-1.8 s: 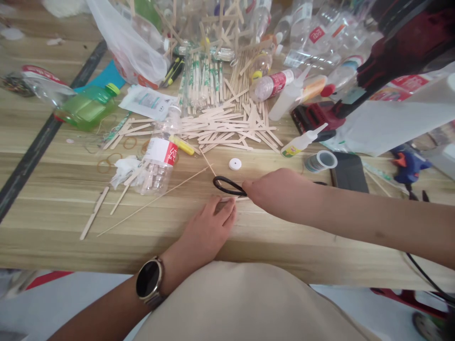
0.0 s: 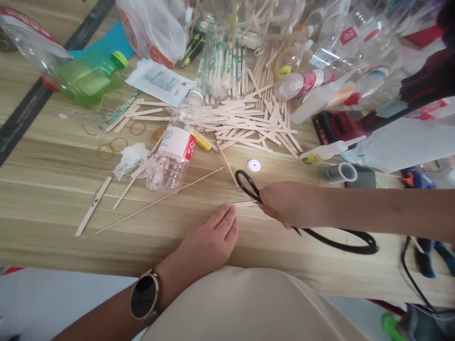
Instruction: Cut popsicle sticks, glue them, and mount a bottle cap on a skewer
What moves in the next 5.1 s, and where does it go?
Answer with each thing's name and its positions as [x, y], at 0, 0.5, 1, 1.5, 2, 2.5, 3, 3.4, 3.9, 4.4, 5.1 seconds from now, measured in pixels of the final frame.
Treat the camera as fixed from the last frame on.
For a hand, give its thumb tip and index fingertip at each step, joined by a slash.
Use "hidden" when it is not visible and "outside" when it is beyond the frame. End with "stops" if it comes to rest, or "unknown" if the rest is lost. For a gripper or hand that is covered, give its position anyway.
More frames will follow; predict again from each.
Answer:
black scissors: [274, 210] [277, 215] [275, 217] [275, 215] [272, 217] [272, 229] [292, 221] [290, 217] [287, 219] [285, 218] [296, 228]
wooden popsicle stick: [243, 204] [242, 203] [243, 203] [244, 203] [247, 204] [265, 201] [267, 198] [262, 194] stops
left hand: [231, 231]/[235, 219] [231, 230]/[236, 220] [226, 230]/[233, 221] [225, 233]/[234, 221] [235, 222]/[241, 209] [254, 218]/[256, 226] [260, 207]/[258, 222] [260, 205]/[255, 221] [262, 208]/[257, 224] [260, 213]/[255, 226] [255, 212]/[252, 224]
right hand: [273, 208]/[278, 222] [266, 206]/[279, 227] [263, 204]/[274, 227] [269, 209]/[275, 228] [261, 207]/[264, 219] [300, 230]/[281, 232] [282, 212]/[285, 234] [286, 212]/[277, 222] [282, 214]/[279, 229] [283, 214]/[280, 231] [272, 208]/[282, 237]

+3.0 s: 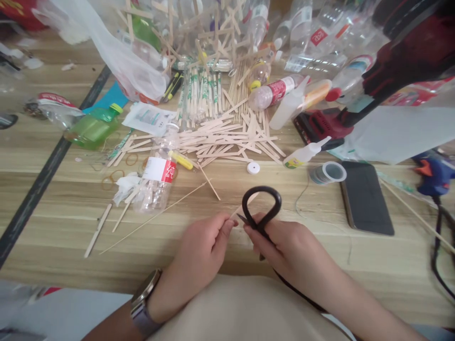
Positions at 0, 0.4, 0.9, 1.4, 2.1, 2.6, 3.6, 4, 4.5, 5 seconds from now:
black scissors: [262, 232] [257, 228] [255, 231] [254, 229] [267, 239] [257, 222] [261, 232] [265, 239] [251, 240] [262, 235]
wooden popsicle stick: [239, 210] [233, 207] [233, 208] [236, 207] [236, 206] [238, 201] [234, 203] stops
left hand: [230, 220]/[234, 235] [227, 218]/[230, 234] [228, 221]/[232, 237] [228, 226]/[229, 239] [225, 226]/[228, 237] [227, 221]/[231, 231] [225, 222]/[230, 230] [225, 226]/[232, 227] [226, 229]/[233, 226] [225, 232]/[231, 233]
right hand: [249, 224]/[258, 245] [247, 224]/[250, 234] [245, 226]/[253, 241] [247, 226]/[254, 242] [241, 221]/[257, 249] [244, 217]/[250, 235] [241, 216]/[250, 240] [241, 218]/[254, 247] [241, 224]/[244, 232] [238, 222]/[246, 246]

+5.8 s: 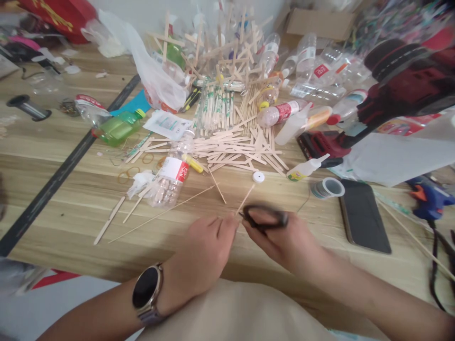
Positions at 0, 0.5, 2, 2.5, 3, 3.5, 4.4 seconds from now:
black scissors: [262, 224] [262, 238] [289, 241] [286, 239] [270, 234] [271, 235] [272, 240]
wooden popsicle stick: [243, 204] [241, 208] [252, 219] [250, 209] [249, 209] [249, 211] [252, 213]
left hand: [227, 227]/[236, 227] [227, 227]/[236, 220] [245, 219]/[235, 247] [241, 217]/[244, 232] [237, 224]/[234, 241] [236, 224]/[237, 238] [239, 232]/[242, 231]
right hand: [245, 221]/[246, 238] [244, 219]/[250, 248] [260, 234]/[257, 238] [261, 234]/[258, 243] [255, 231]/[256, 242] [254, 233]/[256, 246] [257, 237]/[253, 242]

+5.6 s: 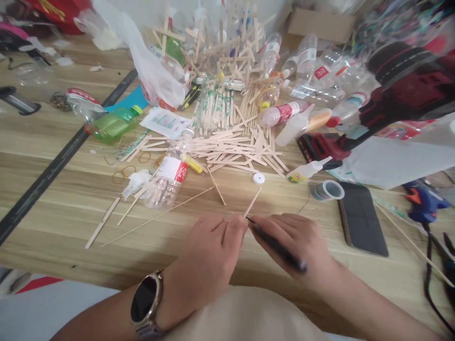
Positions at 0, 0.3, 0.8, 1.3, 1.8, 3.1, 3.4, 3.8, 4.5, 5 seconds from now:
black scissors: [269, 241] [266, 244] [268, 243] [265, 239] [278, 232] [257, 249] [257, 251] [256, 252] [277, 251] [259, 243]
wooden popsicle stick: [251, 206] [251, 208] [252, 207] [246, 207] [233, 197] [242, 214] [243, 217] [244, 218] [246, 213] [249, 212]
left hand: [239, 229]/[245, 227] [238, 232]/[245, 228] [239, 230]/[246, 225] [239, 226]/[244, 205] [224, 209]/[223, 224] [231, 226]/[230, 248] [231, 229]/[229, 254] [232, 232]/[230, 255] [240, 231]/[243, 224] [238, 229]/[242, 239]
right hand: [254, 227]/[250, 237] [256, 228]/[250, 238] [257, 227]/[249, 233] [244, 224]/[251, 260] [258, 229]/[259, 243] [272, 237]/[251, 222] [272, 238]/[253, 224] [273, 238]/[254, 225] [246, 224]/[252, 260] [264, 231]/[252, 226]

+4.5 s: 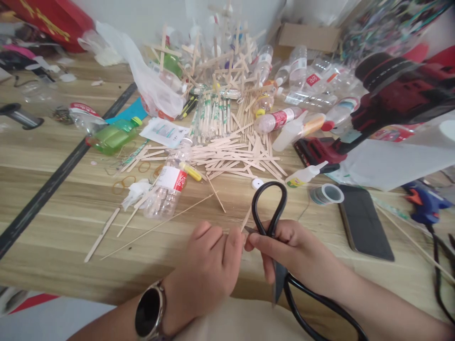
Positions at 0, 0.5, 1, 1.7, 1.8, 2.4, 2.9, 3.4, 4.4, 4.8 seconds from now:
black scissors: [277, 260] [260, 252] [262, 252] [275, 261] [276, 261] [275, 245] [265, 260] [262, 261] [260, 243] [258, 242]
left hand: [240, 240]/[242, 233] [237, 238]/[242, 248] [238, 239]/[243, 243] [239, 246]/[242, 236] [237, 242]/[242, 228] [235, 237]/[236, 255] [235, 241]/[235, 259] [236, 240]/[235, 258] [242, 234]/[249, 244] [246, 228]/[242, 252]
right hand: [246, 233]/[253, 270] [264, 239]/[252, 234] [260, 238]/[251, 239] [247, 238]/[256, 276] [246, 236]/[250, 270] [257, 244]/[263, 263] [267, 246]/[254, 242] [274, 248]/[258, 233] [269, 233]/[254, 223] [266, 227]/[254, 220]

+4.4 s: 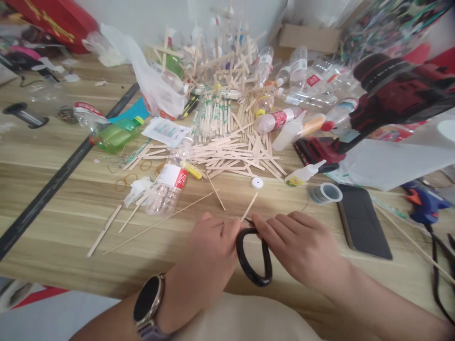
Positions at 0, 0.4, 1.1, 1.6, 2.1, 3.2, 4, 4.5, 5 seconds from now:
black scissors: [258, 239] [256, 238] [270, 241] [281, 243] [262, 234] [263, 234] [272, 241] [274, 235] [274, 235]
wooden popsicle stick: [247, 210] [245, 214] [247, 206] [235, 199] [240, 213] [245, 212] [241, 214] [252, 236] [239, 206]
left hand: [240, 230]/[247, 240] [245, 224]/[241, 248] [234, 221]/[242, 204] [226, 208]/[224, 228] [236, 219]/[219, 253] [232, 219]/[227, 251] [230, 218]/[218, 244] [237, 232]/[229, 252] [238, 222]/[243, 234]
right hand: [267, 229]/[253, 220] [264, 223]/[253, 217] [245, 219]/[256, 252] [260, 229]/[274, 252] [250, 232]/[253, 244] [250, 230]/[255, 245] [261, 231]/[274, 247] [284, 287]/[261, 267] unknown

